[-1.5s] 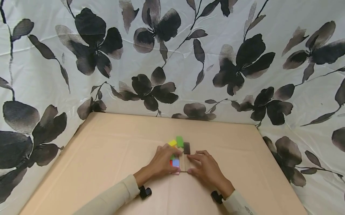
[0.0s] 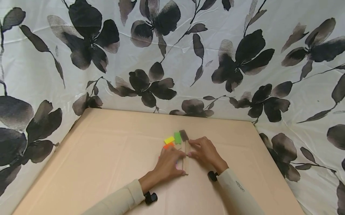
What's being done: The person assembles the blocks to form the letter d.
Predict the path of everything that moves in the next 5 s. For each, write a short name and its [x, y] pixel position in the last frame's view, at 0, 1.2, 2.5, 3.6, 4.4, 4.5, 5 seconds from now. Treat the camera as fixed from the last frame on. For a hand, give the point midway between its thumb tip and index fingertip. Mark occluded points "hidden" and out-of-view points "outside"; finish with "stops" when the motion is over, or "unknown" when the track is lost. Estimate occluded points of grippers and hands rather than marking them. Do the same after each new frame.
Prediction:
right hand: [188, 148] [186, 147] [184, 133] [186, 134] [177, 136] [177, 136] [177, 129]

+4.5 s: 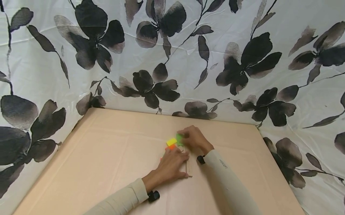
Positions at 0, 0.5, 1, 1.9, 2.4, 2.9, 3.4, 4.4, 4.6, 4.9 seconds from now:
green block: [180, 139] [180, 133] [187, 127] stops
right hand: [178, 136] [179, 130] [187, 124] stops

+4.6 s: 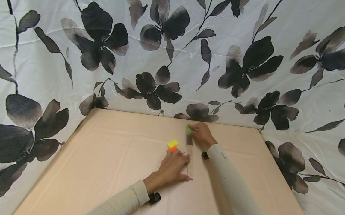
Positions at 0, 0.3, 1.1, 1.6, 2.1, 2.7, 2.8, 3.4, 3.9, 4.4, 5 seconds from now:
short natural wooden block: hidden hidden hidden hidden [180, 152] [180, 149] [180, 148] [182, 144] stops
orange block: [172, 149] [172, 149] [172, 149] [172, 149] [172, 149] [172, 149] [172, 149] hidden hidden hidden [170, 142]
left hand: [189, 171] [189, 171] [189, 171] [184, 162] [178, 152] [178, 148] [178, 147] [179, 143] [179, 143] [178, 141] [169, 143]
right hand: [188, 129] [188, 129] [190, 133] [191, 150] [188, 155] [188, 155] unknown

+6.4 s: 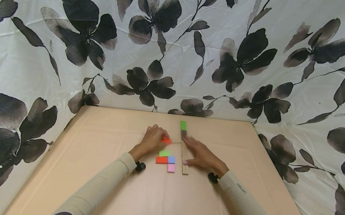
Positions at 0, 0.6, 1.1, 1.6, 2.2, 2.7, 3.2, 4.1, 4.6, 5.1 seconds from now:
yellow block: [164, 134] [164, 134] [164, 134] [164, 134] [164, 134] [163, 135] [157, 137] [157, 149] stops
light green block: [164, 153] [164, 153] [164, 153] [163, 162] [158, 167] stops
blue square block: [171, 159] [171, 159] [171, 159] [170, 170] [165, 179] stops
pink square block: [171, 168] [171, 168] [171, 168] [171, 178] [171, 187] stops
left hand: [166, 142] [164, 136] [170, 155] [168, 170] [160, 161] [161, 135] [155, 137] [156, 150] stops

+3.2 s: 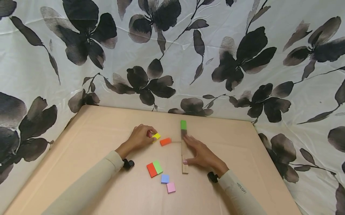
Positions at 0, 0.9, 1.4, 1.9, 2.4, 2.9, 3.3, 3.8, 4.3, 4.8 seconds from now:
yellow block: [156, 136] [157, 149] [157, 147] stops
left hand: [155, 137] [156, 149] [156, 148] [155, 148] [155, 148] [155, 148] [155, 148] [156, 158] [156, 166] [156, 163]

